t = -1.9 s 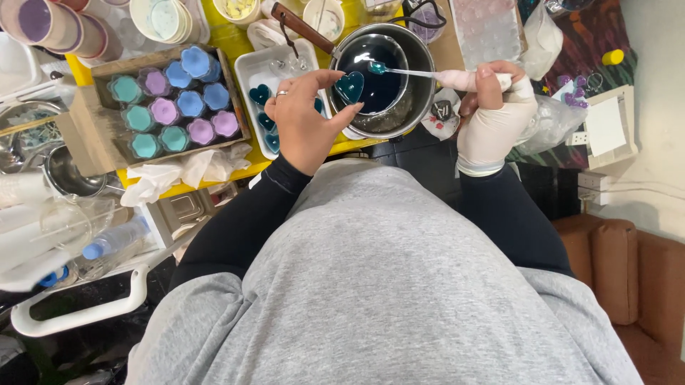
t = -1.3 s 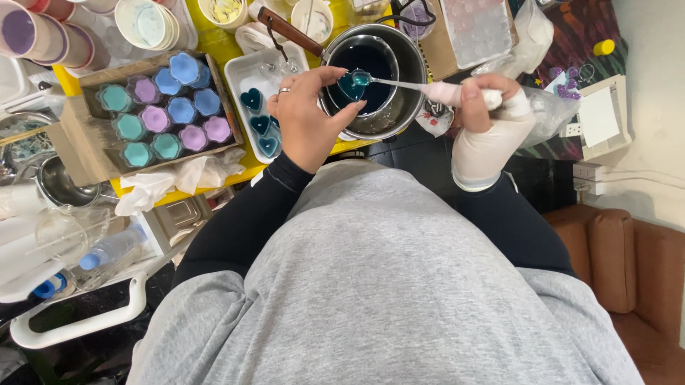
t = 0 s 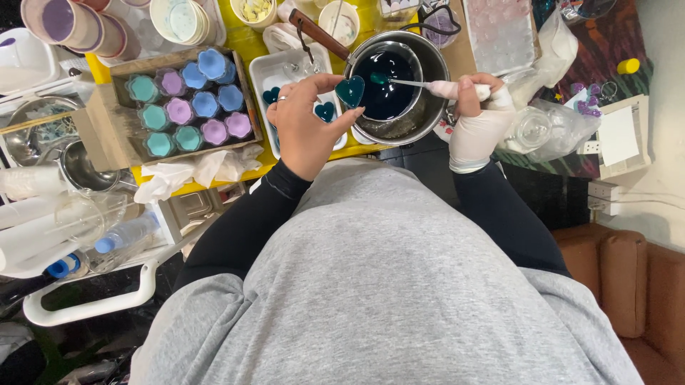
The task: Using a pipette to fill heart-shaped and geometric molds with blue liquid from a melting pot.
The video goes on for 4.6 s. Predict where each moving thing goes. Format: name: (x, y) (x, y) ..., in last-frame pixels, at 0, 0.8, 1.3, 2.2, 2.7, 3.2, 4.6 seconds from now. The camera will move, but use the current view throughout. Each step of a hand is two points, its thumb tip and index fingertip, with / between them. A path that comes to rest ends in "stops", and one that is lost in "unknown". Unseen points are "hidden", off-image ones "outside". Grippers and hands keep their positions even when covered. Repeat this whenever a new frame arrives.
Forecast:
teal-filled heart-shaped mold: (350, 91) (360, 94) (366, 99) (361, 97) (352, 97) (364, 99) (357, 102)
long metal spoon with pink-white wrapped handle: (432, 87) (446, 91) (440, 108) (436, 89) (436, 81) (453, 93) (447, 96)
left hand: (359, 113)/(339, 83) (367, 116)/(349, 84) (372, 119)/(355, 88) (368, 119)/(348, 90) (360, 118)/(341, 89) (371, 120)/(354, 91) (366, 122)/(346, 93)
right hand: (465, 81)/(466, 79) (499, 83)/(497, 82) (481, 118)/(483, 114) (465, 90)/(467, 86) (479, 72)/(478, 74) (505, 86)/(504, 86) (484, 100)/(486, 96)

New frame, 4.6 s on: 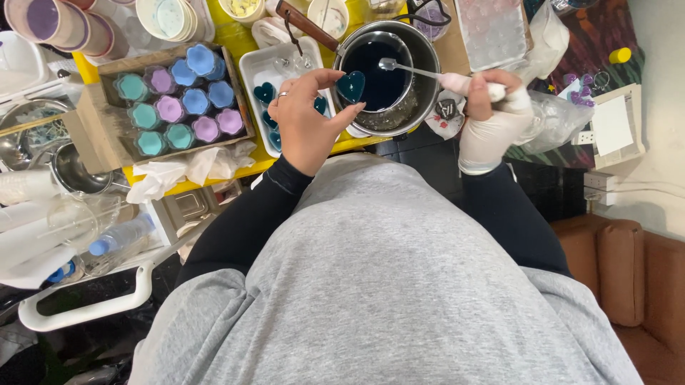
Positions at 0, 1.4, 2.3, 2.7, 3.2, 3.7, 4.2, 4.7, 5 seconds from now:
long metal spoon with pink-white wrapped handle: (441, 78) (458, 92) (456, 88) (418, 78) (429, 77) (439, 101) (415, 123) (449, 86) (419, 89)
right hand: (479, 81)/(481, 76) (488, 86)/(487, 87) (487, 96)/(490, 92) (461, 73)/(461, 70) (486, 65)/(485, 67) (486, 88)/(485, 89) (450, 126)/(456, 132) (489, 97)/(495, 90) (449, 97)/(461, 87)

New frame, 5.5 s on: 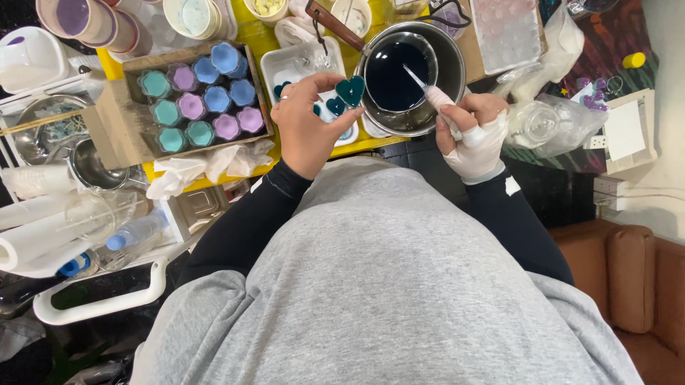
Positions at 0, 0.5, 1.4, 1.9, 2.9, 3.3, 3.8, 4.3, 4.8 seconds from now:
teal-filled heart-shaped mold: (350, 91) (319, 82) (261, 86) (264, 101) (258, 117) (266, 121) (295, 111) (306, 103) (304, 102)
long metal spoon with pink-white wrapped handle: (428, 91) (430, 81) (410, 109) stops
left hand: (360, 111)/(340, 82) (339, 102)/(316, 74) (296, 110)/(274, 84) (305, 125)/(283, 97) (300, 124)/(294, 99) (312, 125)/(299, 91) (287, 136)/(249, 98) (269, 144)/(230, 113) (266, 145)/(229, 114)
right hand: (442, 116)/(444, 109) (454, 114)/(465, 96) (475, 112)/(492, 95) (357, 133)/(367, 113) (292, 121)/(298, 77) (303, 118)/(308, 80) (326, 110)/(334, 75) (327, 105)/(337, 76) (325, 107)/(332, 80)

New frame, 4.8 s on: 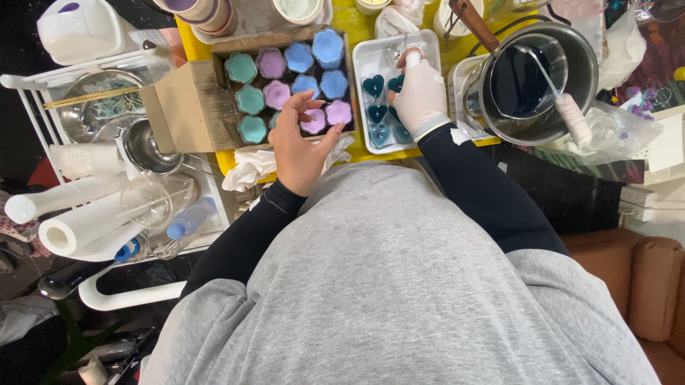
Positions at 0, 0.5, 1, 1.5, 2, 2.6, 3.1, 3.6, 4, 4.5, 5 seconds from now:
clear heart-shaped mold with wick: (393, 55) (393, 55) (392, 53) hidden hidden (434, 148) (473, 151) (498, 136) (446, 92) (378, 93) (372, 102)
left hand: (340, 128)/(310, 93) (339, 125)/(311, 93) (333, 123)/(328, 119) (325, 126)/(320, 126) (334, 123)/(336, 110) (396, 162)/(417, 112) (413, 148)/(440, 114) (448, 165)/(452, 101) (416, 125)/(403, 74) (363, 108)/(330, 66) (363, 116)/(328, 76)
right hand: (390, 94)/(403, 65) (386, 95)/(402, 68) (390, 65)/(398, 55) (384, 53)/(390, 53) (381, 104)/(385, 99) (412, 171)/(420, 157) (433, 176)/(438, 135) (454, 154)/(461, 119) (536, 153)/(547, 103) (520, 142)/(505, 121) (523, 138)/(501, 123)

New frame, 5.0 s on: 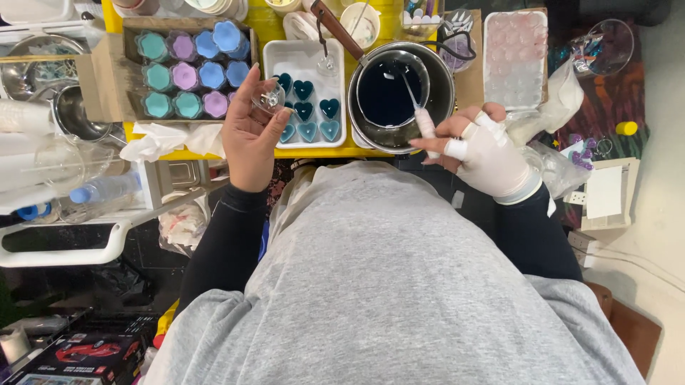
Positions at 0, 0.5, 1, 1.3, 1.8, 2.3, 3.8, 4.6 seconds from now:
long metal spoon with pink-white wrapped handle: (418, 110) (430, 83) (422, 89) (426, 80) (410, 75) (433, 73) (482, 97) (456, 89)
clear heart-shaped mold with wick: (269, 97) (291, 107) (298, 104) (312, 101) (330, 84) (349, 75) (389, 86) (363, 84)
left hand: (287, 114)/(255, 68) (310, 123)/(286, 90) (313, 125)/(291, 86) (326, 124)/(308, 85) (333, 103)/(323, 67) (351, 94)/(338, 64) (392, 108)/(382, 73) (369, 107)/(354, 71)
right hand: (430, 160)/(409, 143) (443, 88)/(452, 74) (450, 100)/(456, 94) (462, 83)/(467, 80) (451, 83)/(454, 81) (487, 82)/(489, 81) (466, 133)/(473, 136) (488, 94)/(491, 92)

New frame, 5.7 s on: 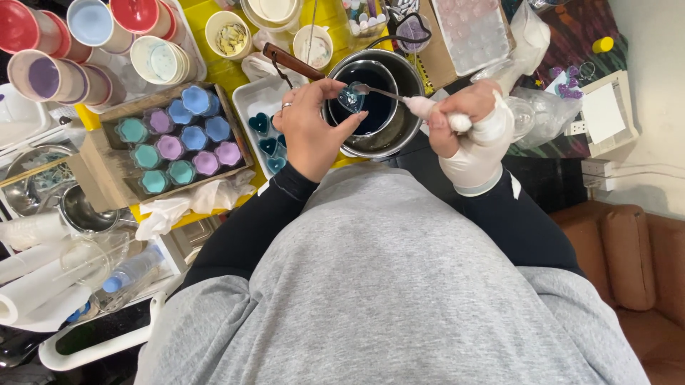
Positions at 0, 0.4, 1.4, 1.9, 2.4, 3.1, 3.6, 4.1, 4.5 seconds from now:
long metal spoon with pink-white wrapped handle: (407, 101) (422, 88) (428, 80) (417, 98) (433, 89) (415, 84) (426, 93) (409, 113) (429, 87)
clear heart-shaped mold with wick: (351, 97) (334, 94) (343, 102) (353, 99) (344, 97) (335, 105) (352, 100) (353, 100) (343, 102)
left hand: (362, 115)/(339, 88) (349, 114)/(322, 89) (351, 121)/(332, 93) (361, 117)/(339, 89) (353, 117)/(332, 91) (341, 125)/(325, 95) (358, 120)/(340, 90) (361, 121)/(339, 93) (353, 122)/(332, 95)
right hand: (438, 105)/(448, 112) (451, 87)/(461, 81) (476, 63)/(476, 64) (454, 103)/(460, 101) (472, 97)/(483, 92) (453, 69)/(454, 67) (467, 84)/(473, 84) (438, 128)/(448, 132) (464, 85)/(473, 80)

